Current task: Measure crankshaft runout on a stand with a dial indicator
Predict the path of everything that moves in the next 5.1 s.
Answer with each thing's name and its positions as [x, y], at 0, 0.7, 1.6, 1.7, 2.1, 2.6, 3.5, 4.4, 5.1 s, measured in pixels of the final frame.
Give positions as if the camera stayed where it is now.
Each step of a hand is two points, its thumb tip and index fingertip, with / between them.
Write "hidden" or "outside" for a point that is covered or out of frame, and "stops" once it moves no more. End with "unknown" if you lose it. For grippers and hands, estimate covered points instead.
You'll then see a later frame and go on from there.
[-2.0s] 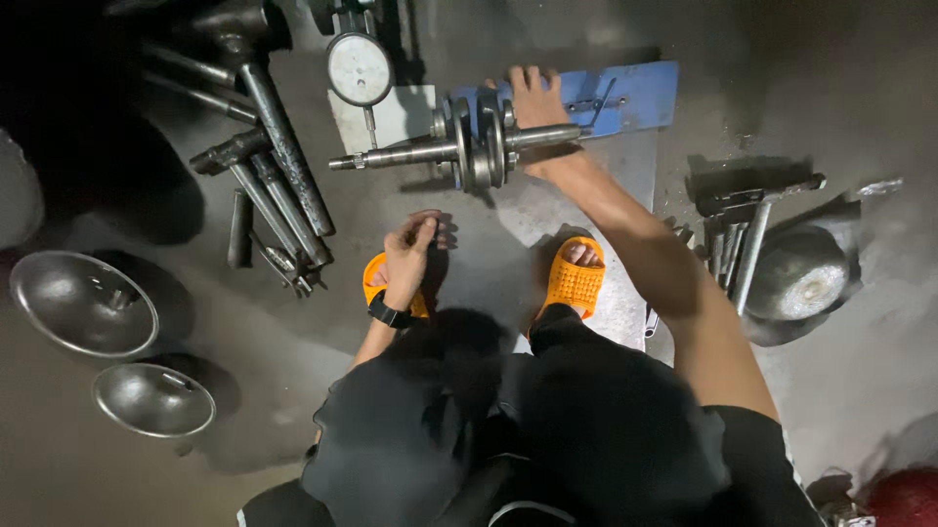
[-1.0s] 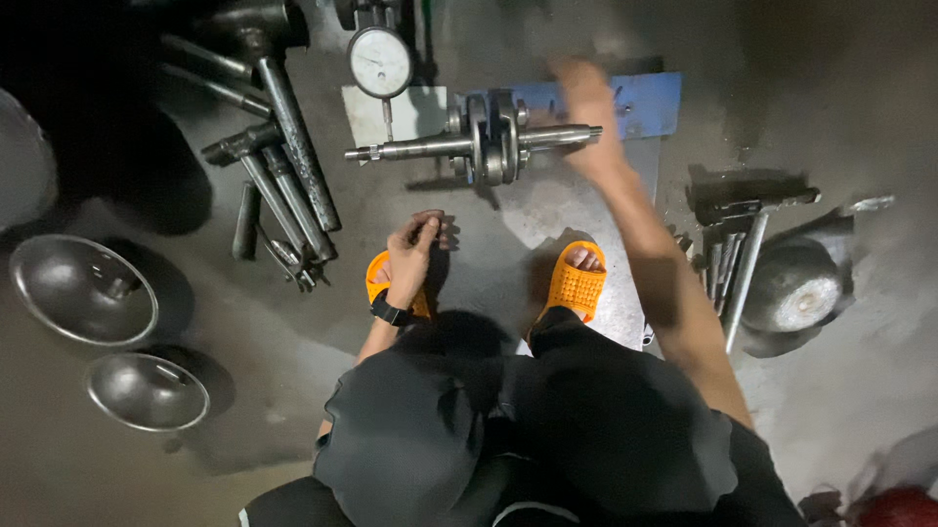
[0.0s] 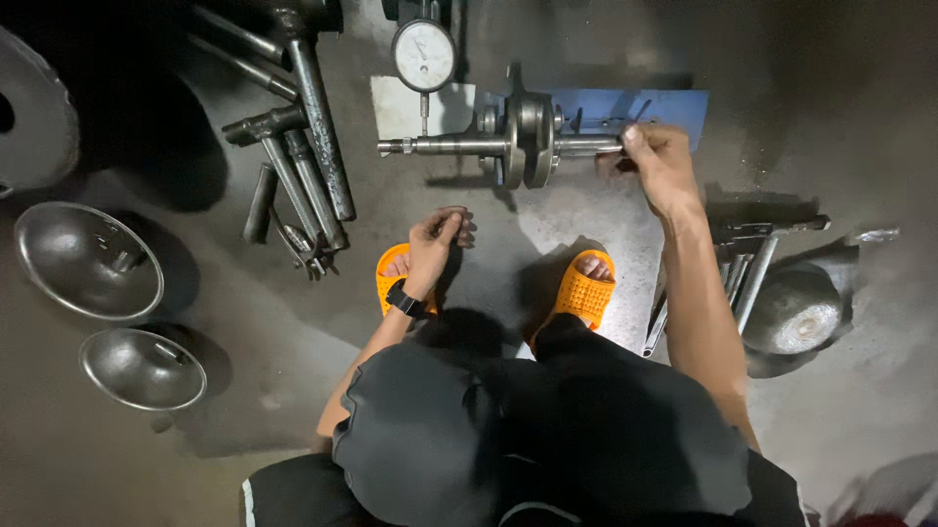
right hand: [609, 136]/[600, 150] [600, 142]/[594, 149] [586, 169]/[602, 132] [590, 166]/[599, 134] [591, 158]/[600, 143] [562, 180]/[561, 177] [637, 129]/[657, 166] [629, 128]/[635, 134] [591, 172]/[600, 142]

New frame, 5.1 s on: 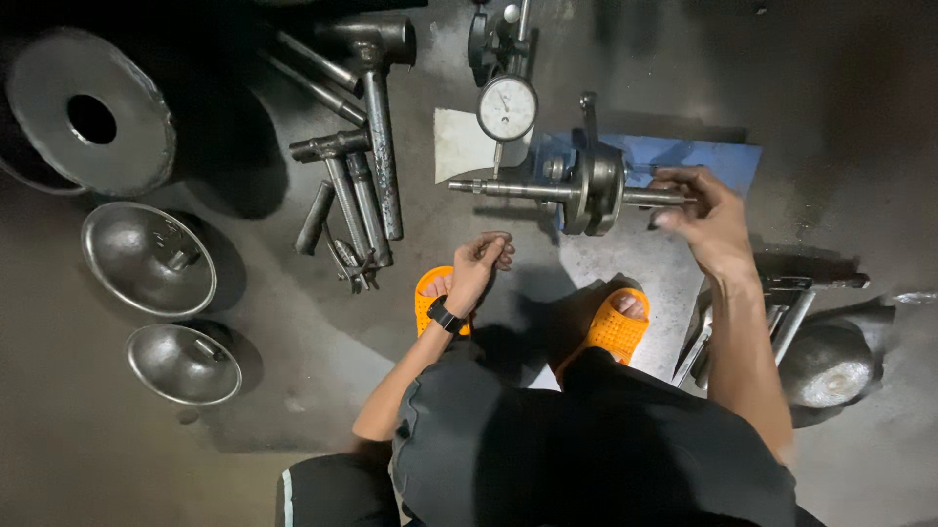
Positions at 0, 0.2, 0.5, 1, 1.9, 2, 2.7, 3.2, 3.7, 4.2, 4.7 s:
left hand: [504, 245]/[511, 246] [505, 245]/[510, 246] [504, 245]/[510, 246] [486, 131]/[444, 67] [490, 59]/outside [499, 54]/outside [518, 56]/outside [479, 69]/outside [473, 69]/outside [502, 62]/outside [464, 70]/outside
right hand: [651, 223]/[661, 194] [664, 193]/[657, 206] [650, 213]/[661, 195] [656, 213]/[659, 201] [661, 201]/[656, 217] [659, 205]/[656, 211] [662, 211]/[656, 201] [661, 210]/[659, 199] [659, 211]/[656, 205] [658, 205]/[655, 210] [686, 202]/[657, 190]

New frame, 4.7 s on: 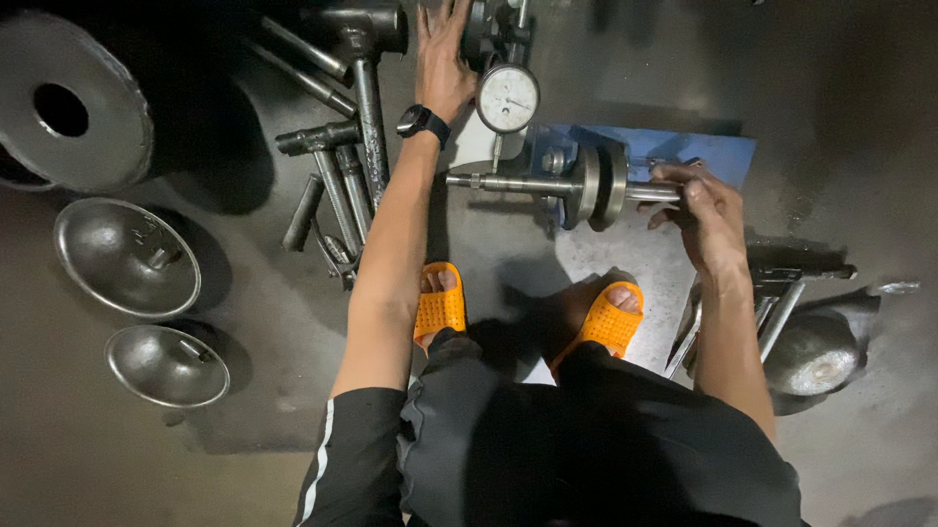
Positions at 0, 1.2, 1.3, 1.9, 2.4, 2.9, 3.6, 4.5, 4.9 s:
steel crankshaft with connecting rod: [595, 186] [594, 182] [593, 183] [593, 181] [593, 182] [593, 181] [761, 316] [694, 116] [677, 63]
left hand: [458, 58]/outside [519, 267]/[516, 248] [518, 264]/[516, 247] [515, 259]/[516, 245] [518, 251]/[513, 248] [535, 203]/[527, 188] [822, 277]/[802, 299] [245, 398]/[232, 361] [301, 373]/[300, 342]
right hand: [690, 196]/[658, 183] [657, 192]/[659, 192] [658, 199]/[662, 187] [666, 176]/[659, 205] [678, 199]/[671, 164] [670, 193]/[657, 177] [847, 296]/[777, 210] outside [652, 76]/[691, 28]

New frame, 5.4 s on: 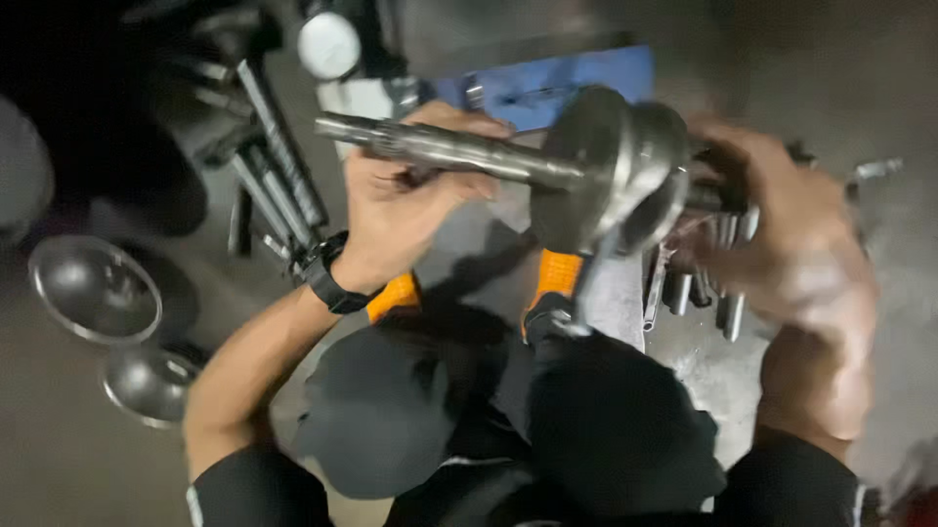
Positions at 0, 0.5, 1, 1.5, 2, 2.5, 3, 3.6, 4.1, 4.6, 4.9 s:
steel crankshaft with connecting rod: [608, 173] [525, 136] [520, 131] [528, 135] stops
left hand: [505, 187]/[496, 163] [460, 155]/[455, 151] [458, 151]/[455, 152] [471, 204]/[470, 192] [475, 209]/[477, 202] stops
right hand: [633, 261]/[695, 132] [572, 152]/[585, 127] [563, 146]/[570, 122] [587, 130]/[591, 140] [583, 152]/[596, 128] [582, 156]/[601, 131] [597, 114]/[583, 140] [595, 139]/[594, 136] [582, 151]/[592, 139] [593, 141]/[596, 124] [586, 142]/[593, 149]

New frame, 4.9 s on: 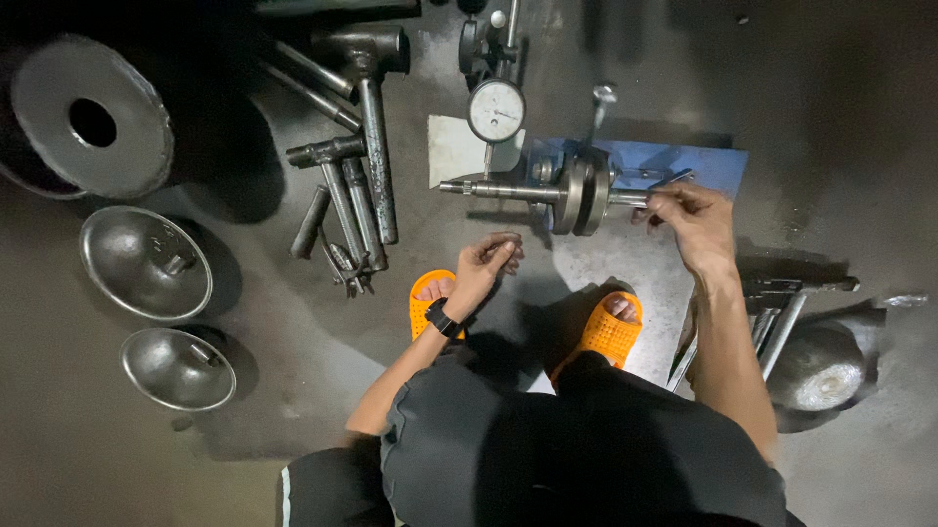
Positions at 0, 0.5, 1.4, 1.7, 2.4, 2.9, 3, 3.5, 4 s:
left hand: [515, 250]/[520, 246] [515, 249]/[519, 246] [445, 172]/[439, 151] [497, 115]/[453, 51] [461, 69]/[470, 5] [460, 79]/[466, 6] [470, 76]/[467, 6] [467, 75]/[470, 7] [454, 79]/[468, 3]
right hand: [639, 206]/[645, 213] [660, 193]/[648, 210] [653, 219]/[654, 203] [663, 209]/[646, 190] [670, 203]/[648, 188] [673, 200]/[646, 202] [675, 199]/[647, 202] [651, 206]/[646, 211] [675, 204]/[653, 188]

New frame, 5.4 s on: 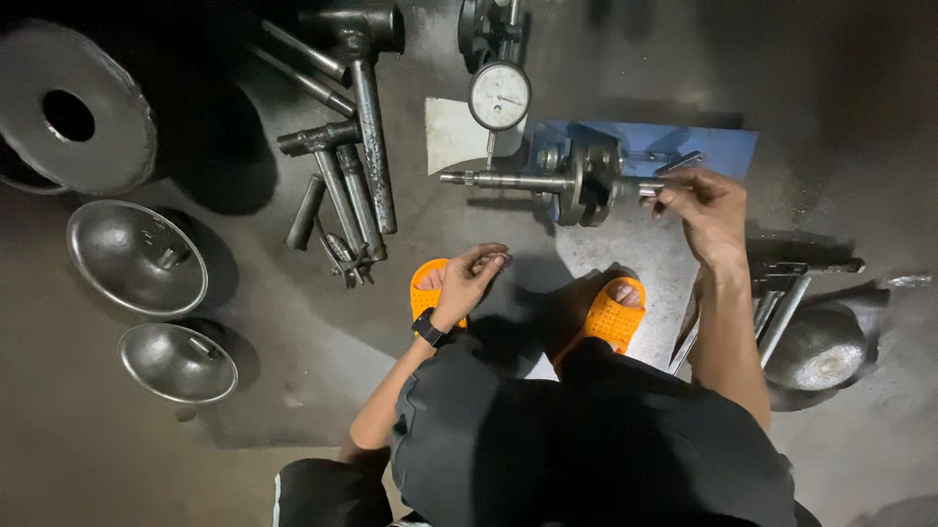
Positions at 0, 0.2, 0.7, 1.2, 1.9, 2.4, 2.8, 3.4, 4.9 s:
left hand: [504, 263]/[507, 253] [502, 262]/[506, 252] [503, 262]/[506, 252] [503, 261]/[506, 253] [501, 261]/[506, 252] [464, 176]/[441, 146] [480, 65]/outside [477, 45]/outside [479, 56]/outside
right hand: [651, 198]/[658, 189] [647, 208]/[661, 182] [664, 188]/[659, 190] [653, 202]/[663, 176] [652, 203]/[663, 190] [664, 186]/[655, 191] [664, 208]/[666, 174] [659, 194]/[656, 193] [654, 210]/[665, 161]

